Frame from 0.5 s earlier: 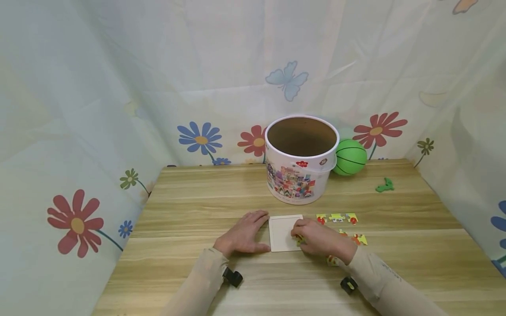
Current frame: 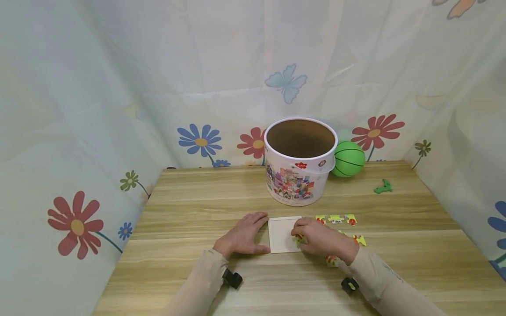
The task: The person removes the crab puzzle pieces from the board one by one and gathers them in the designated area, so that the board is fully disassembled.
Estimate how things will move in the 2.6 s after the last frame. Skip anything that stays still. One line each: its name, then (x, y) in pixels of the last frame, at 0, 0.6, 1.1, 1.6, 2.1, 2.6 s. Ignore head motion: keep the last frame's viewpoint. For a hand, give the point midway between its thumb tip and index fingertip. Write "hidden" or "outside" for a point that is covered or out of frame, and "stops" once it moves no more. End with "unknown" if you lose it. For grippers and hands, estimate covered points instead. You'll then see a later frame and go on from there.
yellow and red crab puzzle piece: (300, 240) (306, 237) (320, 239) (326, 239) stops
right hand: (289, 239) (297, 237) (308, 239) (320, 240) (335, 243) unknown

